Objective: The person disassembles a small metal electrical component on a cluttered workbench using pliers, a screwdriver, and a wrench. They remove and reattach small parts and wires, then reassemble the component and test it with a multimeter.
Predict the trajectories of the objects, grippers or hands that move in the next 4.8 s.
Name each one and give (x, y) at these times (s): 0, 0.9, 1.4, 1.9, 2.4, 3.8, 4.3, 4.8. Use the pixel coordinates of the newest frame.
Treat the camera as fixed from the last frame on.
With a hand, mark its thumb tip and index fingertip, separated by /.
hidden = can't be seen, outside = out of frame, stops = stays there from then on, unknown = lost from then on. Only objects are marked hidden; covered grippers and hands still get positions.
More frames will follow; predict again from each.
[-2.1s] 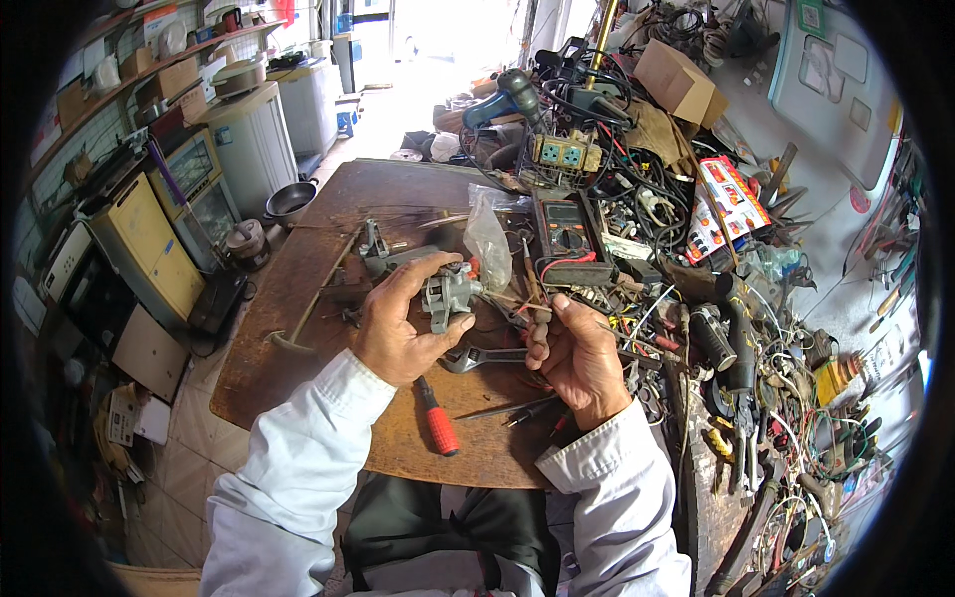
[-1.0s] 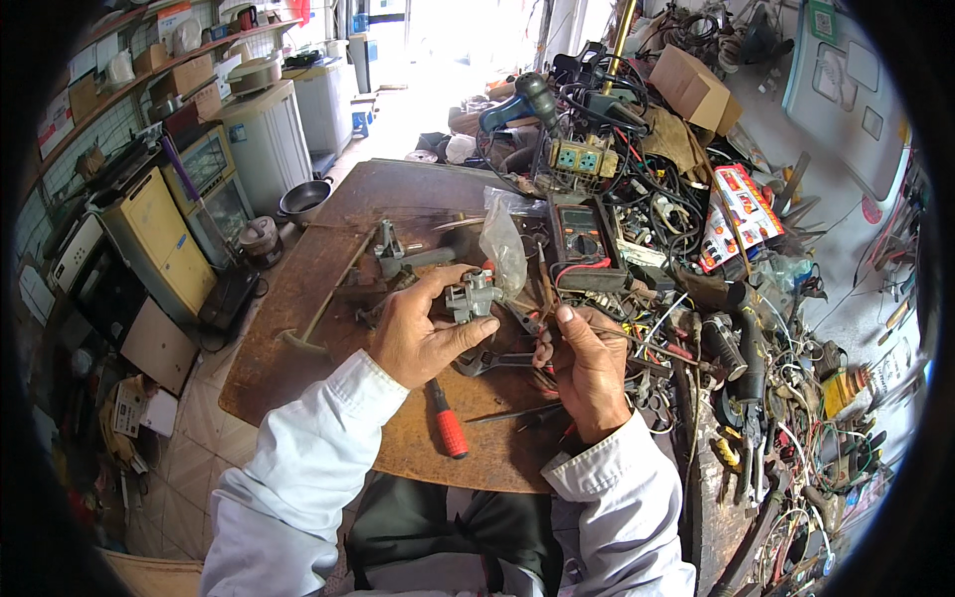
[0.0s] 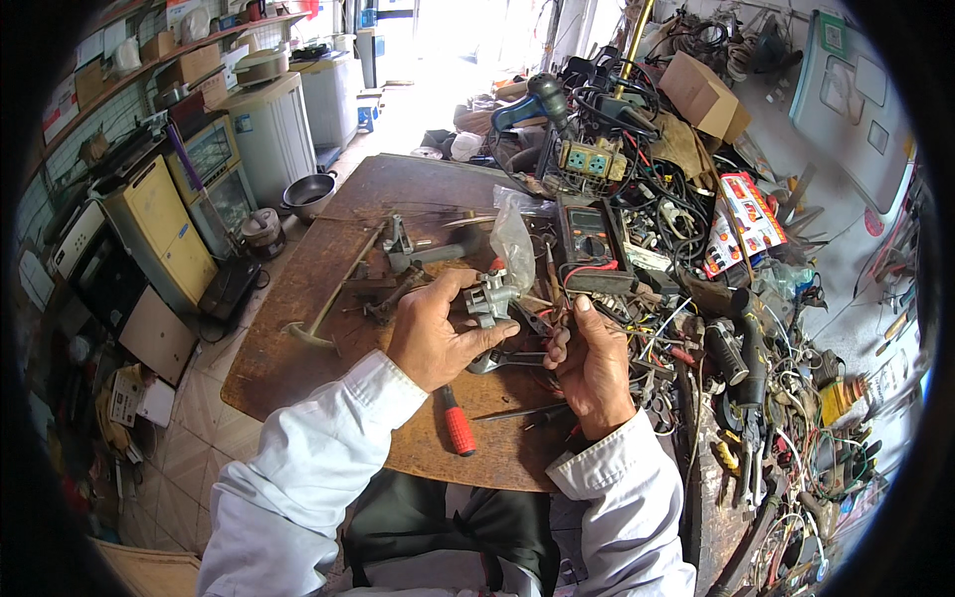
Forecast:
gray cast metal valve body: (489, 300) (481, 292) (475, 303) (481, 314) (478, 306) (462, 303) (453, 324) hidden
thin copper tube with brass bracket: (549, 330) (611, 323) (534, 319) (569, 311) (569, 313) (557, 321) (569, 317) (525, 329)
left hand: (514, 327)/(482, 279) (493, 318)/(475, 272) (473, 321)/(473, 274) (472, 322)/(490, 286) (486, 329)/(482, 268) (466, 324)/(465, 270) (466, 323)/(477, 278) (495, 346)/(496, 329)
right hand: (582, 301)/(570, 314) (587, 306)/(582, 304) (554, 295)/(543, 316) (556, 304)/(546, 320) (555, 309)/(544, 325) (533, 326)/(528, 339) (519, 337)/(514, 355) (549, 313)/(537, 332)

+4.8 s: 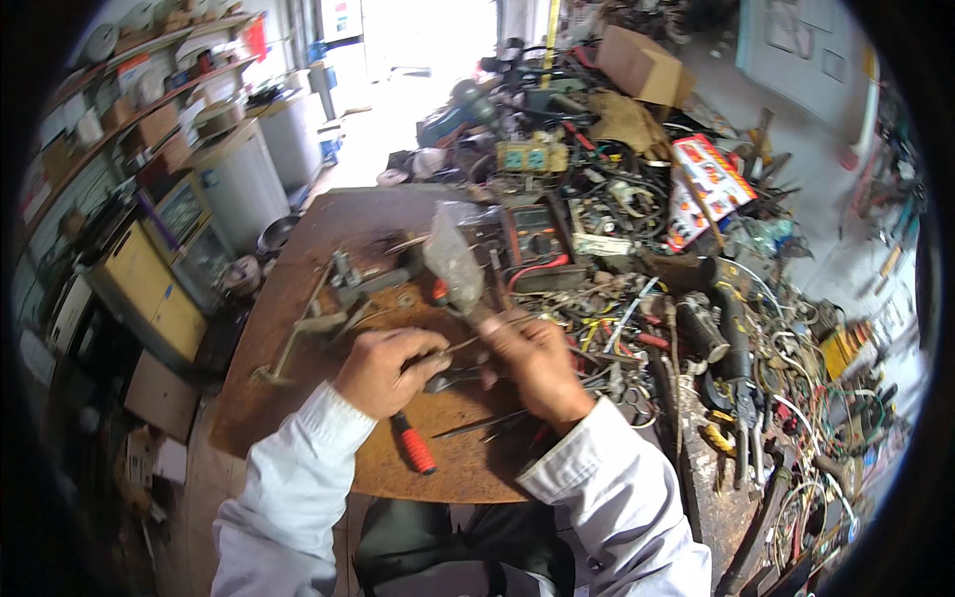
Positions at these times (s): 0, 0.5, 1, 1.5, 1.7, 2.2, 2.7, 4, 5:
thin copper tube with brass bracket: (469, 342) (477, 330) (480, 323) (485, 320) (485, 319) (480, 313) (497, 334) (445, 349) (454, 359)
left hand: (442, 363)/(441, 346) (452, 364)/(443, 336) (436, 361)/(440, 328) (428, 352)/(433, 318) (429, 348)/(426, 314) (424, 341)/(420, 311) (410, 321)/(410, 291) (431, 355)/(444, 370) (445, 369)/(449, 391)
right hand: (487, 322)/(480, 344) (534, 292)/(522, 314) (560, 279)/(550, 306) (560, 287)/(542, 301) (556, 289)/(536, 307) (569, 288)/(549, 300) (473, 349)/(495, 380) (479, 339)/(467, 321) (475, 359)/(454, 346)

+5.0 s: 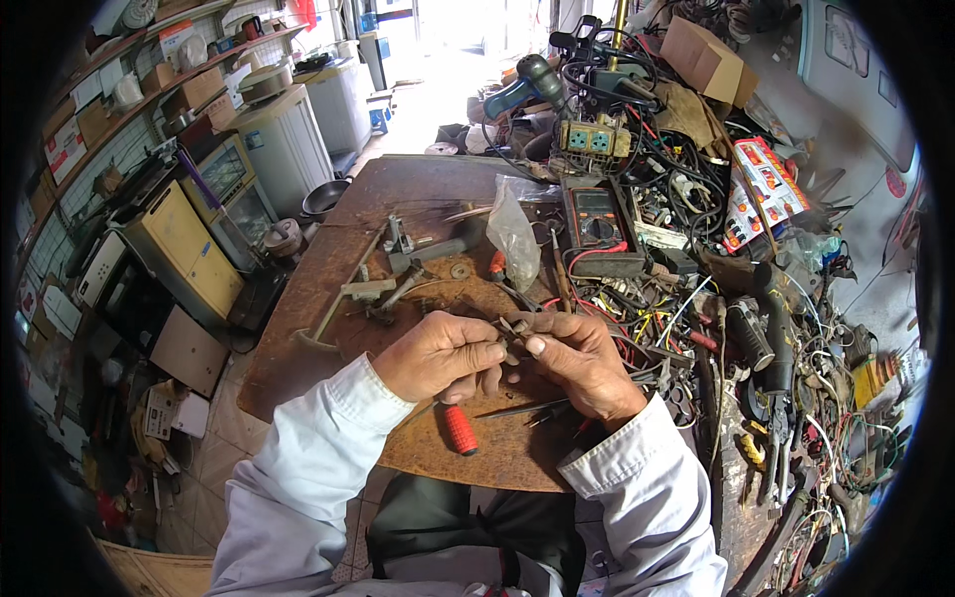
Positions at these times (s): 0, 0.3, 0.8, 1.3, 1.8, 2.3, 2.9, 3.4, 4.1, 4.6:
thin copper tube with brass bracket: (510, 337) (507, 333) (506, 334) (508, 331) (485, 342) (479, 345) (493, 349) (492, 353) (499, 341) (505, 337)
left hand: (501, 347)/(501, 371) (503, 336)/(490, 367) (508, 325)/(501, 371) (499, 337)/(508, 333) (476, 309)/(499, 309) (468, 309)/(486, 334) (482, 316)/(492, 340) (488, 329)/(492, 352) (490, 354)/(488, 360) (491, 345)/(490, 329)
right hand: (534, 340)/(511, 324) (525, 339)/(507, 317) (525, 342)/(505, 327) (524, 331)/(528, 330) (510, 352)/(511, 339) (503, 359)/(504, 347) (511, 347)/(503, 326) (505, 354)/(498, 333) (521, 342)/(517, 330) (519, 344)/(515, 331)

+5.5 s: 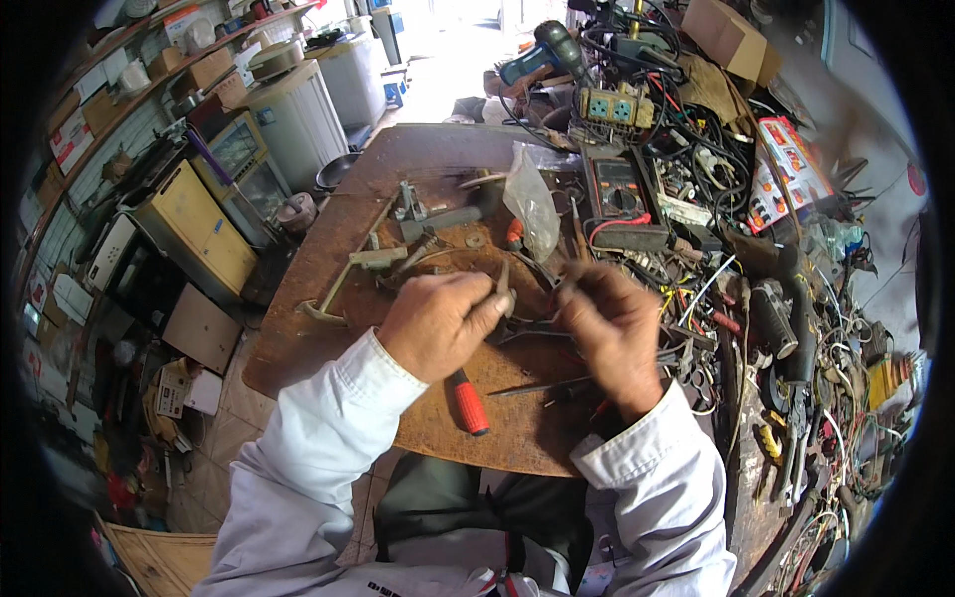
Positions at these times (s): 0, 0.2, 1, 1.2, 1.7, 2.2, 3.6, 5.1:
thin copper tube with brass bracket: (503, 284) (485, 278) (467, 288) (428, 313) (407, 386) stops
long dark-handled screwdriver: (560, 384) (560, 384) (560, 384) (560, 384) (580, 393) (590, 352) (457, 471) (455, 472)
left hand: (507, 300)/(481, 304) (489, 283)/(464, 290) (464, 279)/(441, 285) (432, 329)/(412, 338) (409, 380)/(390, 396) (409, 387)/(392, 400) (410, 407)/(398, 404) (407, 406)/(401, 406)
right hand: (569, 292)/(567, 276) (655, 248)/(650, 239) (669, 370)/(657, 350) (668, 371)/(667, 335) (614, 378)/(612, 357) (632, 354)/(634, 340) (473, 503)/(461, 496) (470, 505)/(459, 494)

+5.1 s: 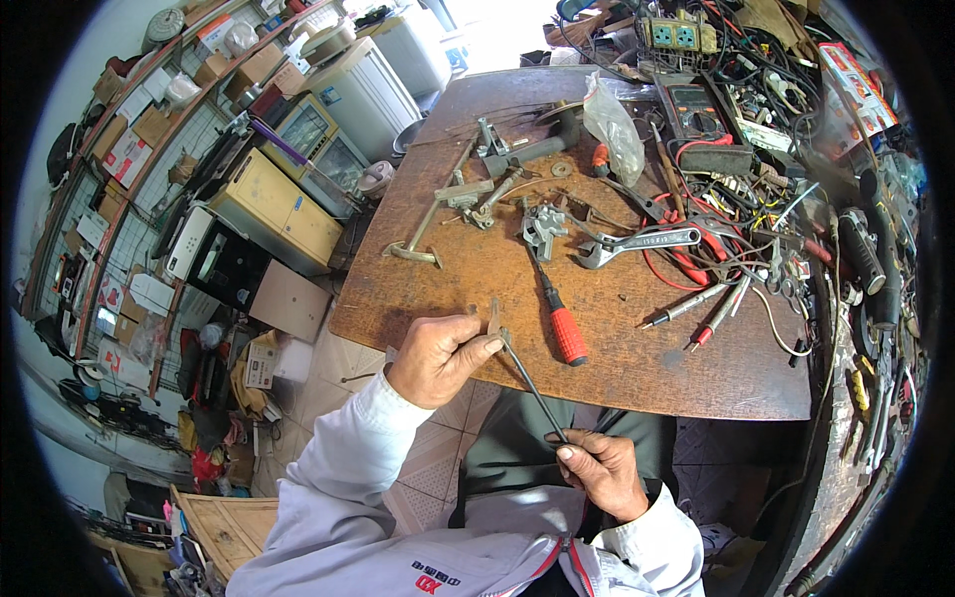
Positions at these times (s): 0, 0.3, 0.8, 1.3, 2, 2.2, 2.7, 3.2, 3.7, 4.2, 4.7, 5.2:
long dark-handled screwdriver: (546, 412) (548, 414) (551, 413) (546, 418) (541, 421) (543, 419) (556, 417) (560, 416) (564, 413) (566, 412) (564, 407) (567, 405)
left hand: (499, 340)/(493, 342) (501, 340)/(493, 338) (497, 339)/(497, 339) (492, 339)/(504, 328) (472, 322)/(496, 342) (471, 316)/(499, 337) (485, 346)/(494, 350) (496, 357)/(494, 346) (498, 356)/(502, 341) (506, 347)/(496, 340) (511, 338)/(493, 332) (513, 337)/(494, 333)
right hand: (559, 452)/(549, 440) (555, 456)/(555, 441) (554, 454)/(553, 441) (557, 457)/(556, 446) (550, 456)/(552, 443) (551, 454)/(553, 441) (568, 449)/(567, 439) (568, 445)/(568, 435) (571, 440)/(571, 431) (568, 436)/(569, 429) (565, 439)/(572, 421) (567, 436)/(575, 419)

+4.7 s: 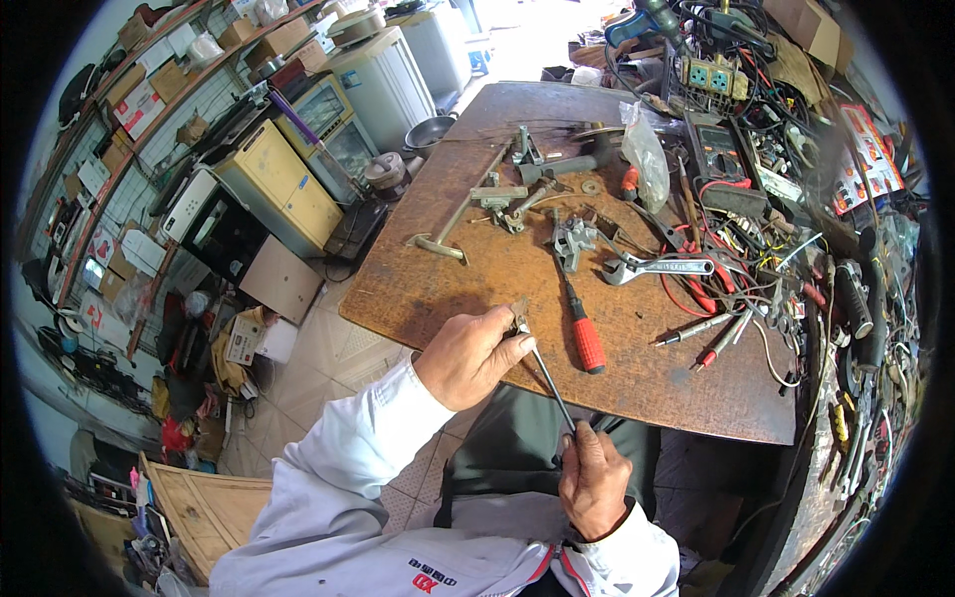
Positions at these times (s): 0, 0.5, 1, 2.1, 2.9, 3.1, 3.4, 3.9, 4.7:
long dark-handled screwdriver: (566, 415) (568, 414) (568, 412) (554, 417) (545, 421) (544, 422) (540, 426) (547, 425) (576, 427)
left hand: (533, 343)/(512, 335) (533, 342)/(512, 337) (528, 352)/(515, 352) (536, 338)/(511, 340) (534, 318)/(512, 335) (535, 318)/(513, 336) (539, 314)/(516, 331) (549, 320)/(515, 328) (553, 326)/(514, 319)
right hand: (565, 446)/(573, 429) (567, 443)/(576, 428) (572, 437)/(571, 427) (552, 447)/(560, 430) (543, 448)/(553, 433) (537, 448)/(546, 434) (537, 446)/(520, 444) (548, 442)/(526, 447) (579, 454)/(578, 449)

